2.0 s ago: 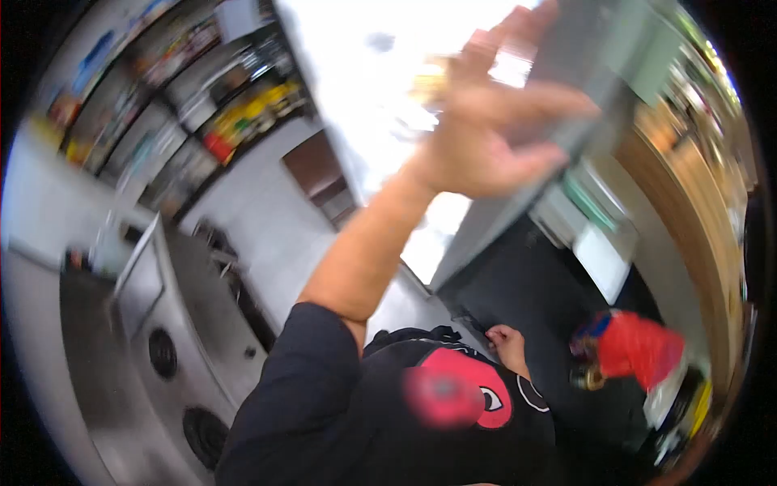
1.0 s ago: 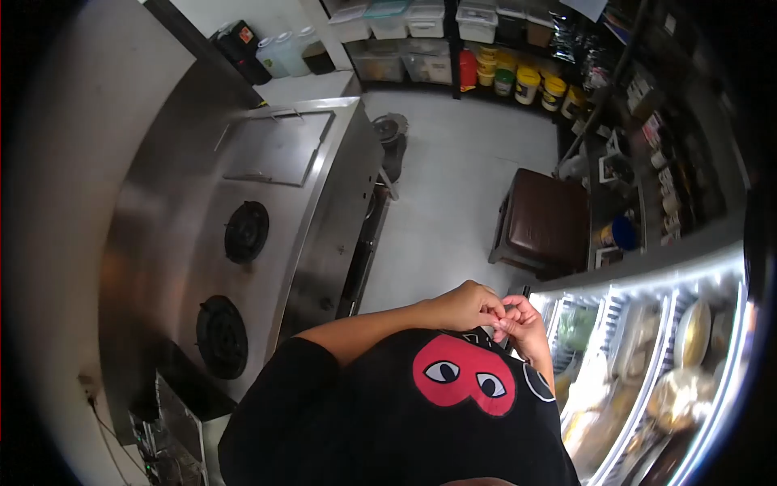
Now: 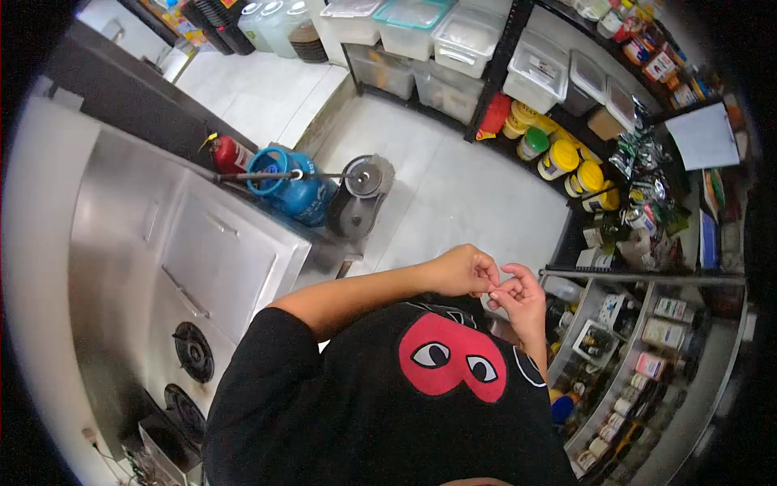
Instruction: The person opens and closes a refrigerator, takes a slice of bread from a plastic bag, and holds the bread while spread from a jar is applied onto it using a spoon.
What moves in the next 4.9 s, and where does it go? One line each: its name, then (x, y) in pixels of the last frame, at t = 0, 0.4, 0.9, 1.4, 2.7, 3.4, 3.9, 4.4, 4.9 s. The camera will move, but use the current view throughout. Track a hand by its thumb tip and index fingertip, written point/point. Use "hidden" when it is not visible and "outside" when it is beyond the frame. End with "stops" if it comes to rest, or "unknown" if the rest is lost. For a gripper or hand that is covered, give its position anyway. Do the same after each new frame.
left hand: (491, 291)/(492, 289) (496, 118)/(496, 119) (383, 41)/(383, 43) (292, 31)/(294, 33) (415, 206)/(416, 210) (378, 409)/(381, 405) outside outside outside
right hand: (493, 293)/(501, 267) (500, 126)/(498, 128) (389, 44)/(391, 46) (296, 28)/(299, 31) (408, 207)/(408, 206) (371, 409)/(372, 405) outside outside outside

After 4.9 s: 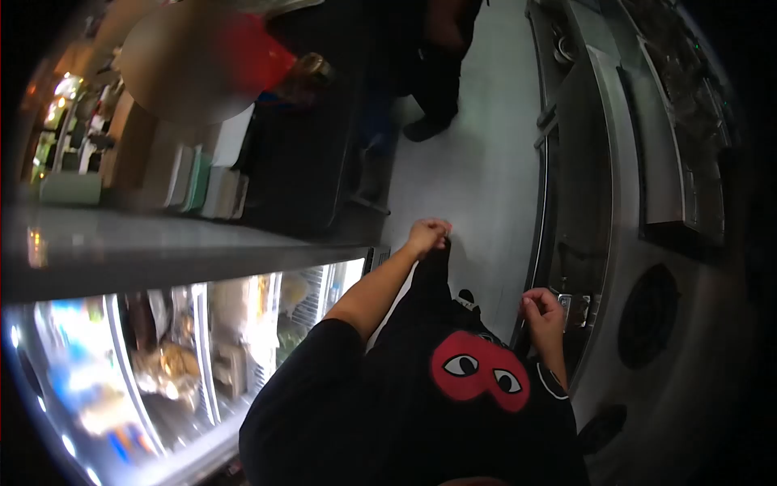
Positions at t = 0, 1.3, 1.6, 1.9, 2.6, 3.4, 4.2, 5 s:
red plastic bread bag: (259, 61) (242, 24) (252, 40) (254, 79) (245, 100) (234, 102) (235, 87) (235, 90)
left hand: (447, 228)/(448, 227) (251, 23)/(229, 14) (247, 35)/(248, 47) (243, 74)/(236, 79) (193, 112)/(206, 100) (228, 103)/(200, 98) (227, 95)/(201, 88) (225, 100)/(198, 92)
right hand: (525, 299)/(525, 298) (393, 43)/(394, 45) outside (251, 44)/(247, 47) (244, 61)/(234, 68) (254, 109)/(249, 117) (229, 97)/(233, 105) (252, 95)/(246, 101)

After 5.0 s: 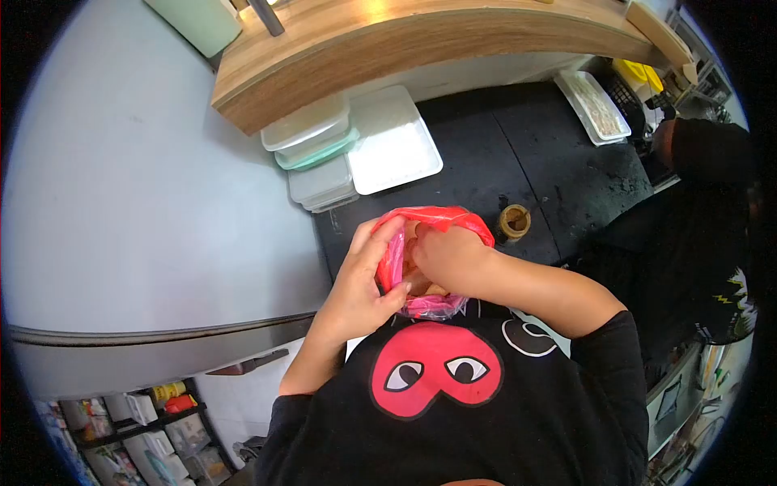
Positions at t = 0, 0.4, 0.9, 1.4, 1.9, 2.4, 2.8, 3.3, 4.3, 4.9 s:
red plastic bread bag: (427, 258) (414, 248) (406, 206) (293, 199) (283, 196) stops
slice of white bread: hidden (424, 253) (535, 216) (521, 228) (471, 216) (424, 240) (396, 204) (385, 211) (387, 219) (380, 221)
peanut butter jar: (512, 224) (512, 224) (512, 224) (512, 224) (512, 224) (512, 224) (511, 226) (459, 214) (444, 191) (444, 191)
metal spoon: (520, 217) (520, 217) (520, 217) (520, 217) (520, 217) (520, 217) (520, 217) (520, 217) (469, 193) (477, 185)
left hand: (402, 284)/(399, 218) (386, 260)/(380, 206) (361, 220)/(364, 206) (265, 216)/(259, 211) (287, 234)/(260, 213) (410, 249)/(405, 222) (381, 220)/(373, 203) (360, 216)/(359, 202) (369, 216)/(365, 210) (364, 221)/(361, 215)
right hand: (432, 270)/(424, 253) (469, 247)/(462, 229) (569, 225)/(572, 197) (550, 237)/(555, 213) (502, 221)/(502, 213) (442, 251)/(442, 246) (508, 243)/(537, 219) (456, 230)/(471, 198) (466, 194)/(468, 192) (502, 178)/(497, 180)

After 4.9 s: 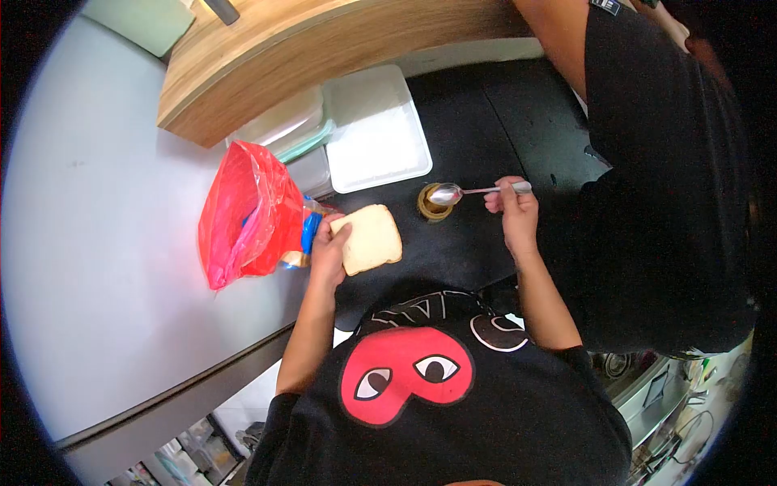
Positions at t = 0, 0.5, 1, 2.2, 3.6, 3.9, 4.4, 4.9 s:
slice of white bread: (367, 239) (365, 170) (365, 160) stops
metal spoon: (476, 191) (490, 200) (486, 199) (499, 200) stops
left hand: (349, 226)/(345, 218) (341, 183)/(343, 179) (394, 201)/(419, 183) (421, 275)/(441, 264) (383, 280)/(374, 246) (368, 272)/(384, 246) (372, 271)/(392, 246) (396, 273)/(410, 255)
right hand: (504, 182)/(498, 183) (525, 196)/(517, 196) (529, 192)/(519, 193) (535, 191)/(527, 195) (533, 201)/(526, 198) (532, 201)/(525, 199) (529, 203)/(522, 201) (527, 205)/(519, 203)

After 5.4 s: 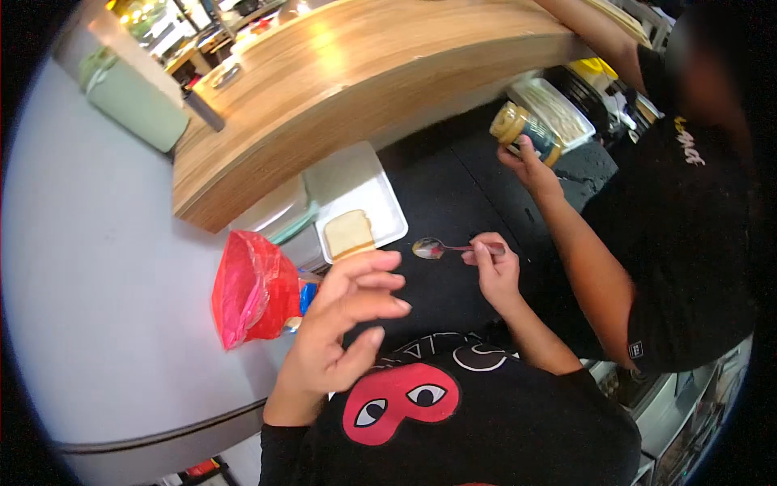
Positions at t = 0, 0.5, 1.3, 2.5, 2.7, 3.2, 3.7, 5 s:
peanut butter jar: (526, 134) (526, 134) (526, 134) (432, 270) (427, 267) (418, 266) stops
metal spoon: (456, 248) (459, 252) (447, 257) (437, 281) (433, 277) (432, 268) (437, 267) (426, 270)
left hand: (381, 326)/(402, 307) (459, 413)/(494, 414) (407, 474)/outside (439, 288)/(417, 240) (437, 283)/(411, 241) (431, 284)/(401, 244) (429, 285)/(400, 247) (418, 291)/(406, 244)
right hand: (479, 243)/(473, 244) (481, 250)/(476, 251) (476, 251)/(470, 252) (441, 293)/(439, 281) (435, 286)/(436, 277) (432, 268)/(433, 265) (445, 264)/(443, 265) (433, 268)/(429, 264)

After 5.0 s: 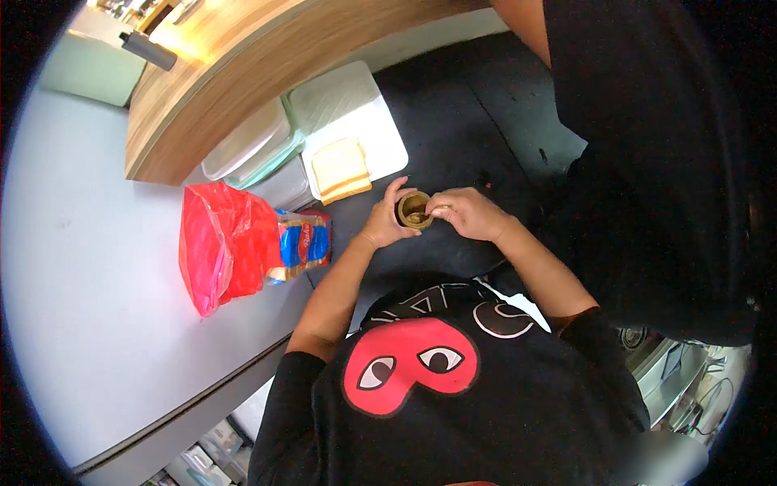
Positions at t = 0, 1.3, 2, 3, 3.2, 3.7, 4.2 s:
slice of white bread: (340, 165) (340, 165) (341, 161) (365, 205) (371, 209) (371, 231) (359, 244)
metal spoon: (429, 214) (465, 191) (454, 166) (412, 166) (412, 171) (419, 196) (431, 195)
left hand: (418, 234)/(406, 179) (393, 226)/(381, 193) (336, 168)/(301, 154) (340, 227)/(370, 181) (331, 234)/(367, 183) (323, 242)/(368, 185) (315, 250)/(355, 197)
right hand: (437, 212)/(432, 207) (502, 179)/(491, 180) (489, 198)/(476, 177) (445, 176)/(438, 172) (443, 182)/(436, 176) (452, 194)/(444, 187) (467, 192)/(460, 187)

